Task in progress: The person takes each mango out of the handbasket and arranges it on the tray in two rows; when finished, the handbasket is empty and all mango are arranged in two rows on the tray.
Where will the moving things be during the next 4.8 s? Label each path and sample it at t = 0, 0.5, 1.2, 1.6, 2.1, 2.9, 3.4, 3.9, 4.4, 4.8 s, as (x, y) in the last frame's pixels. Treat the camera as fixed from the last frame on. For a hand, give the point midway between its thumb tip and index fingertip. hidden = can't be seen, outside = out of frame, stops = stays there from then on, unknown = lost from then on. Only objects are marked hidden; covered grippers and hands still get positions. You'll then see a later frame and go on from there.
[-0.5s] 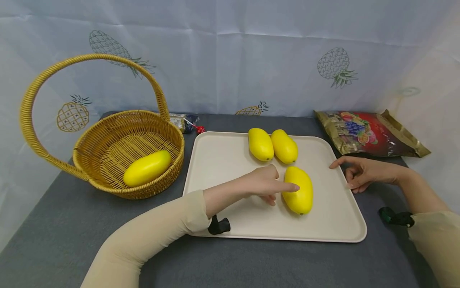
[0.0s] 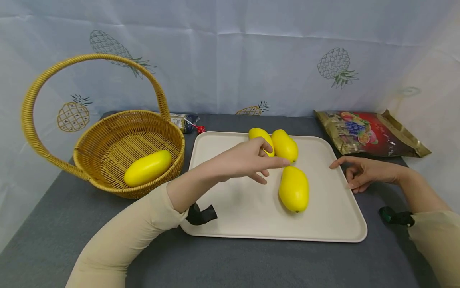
yellow mango: (148, 168) (148, 168) (148, 168) (148, 168) (148, 168) (145, 166) (147, 166) (150, 159) (151, 153) (159, 132)
left hand: (280, 159) (250, 121) (185, 90) (172, 102) (164, 122) (163, 153) (159, 157) (160, 147) (159, 140) (165, 116)

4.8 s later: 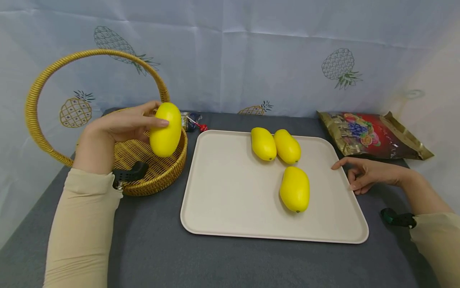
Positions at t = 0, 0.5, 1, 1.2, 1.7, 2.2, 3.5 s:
yellow mango: (165, 130) (210, 125) (243, 147) (250, 153) (260, 167) (265, 177) hidden
left hand: (169, 114) (213, 108) (246, 132) (252, 139) (263, 154) (267, 165) unknown

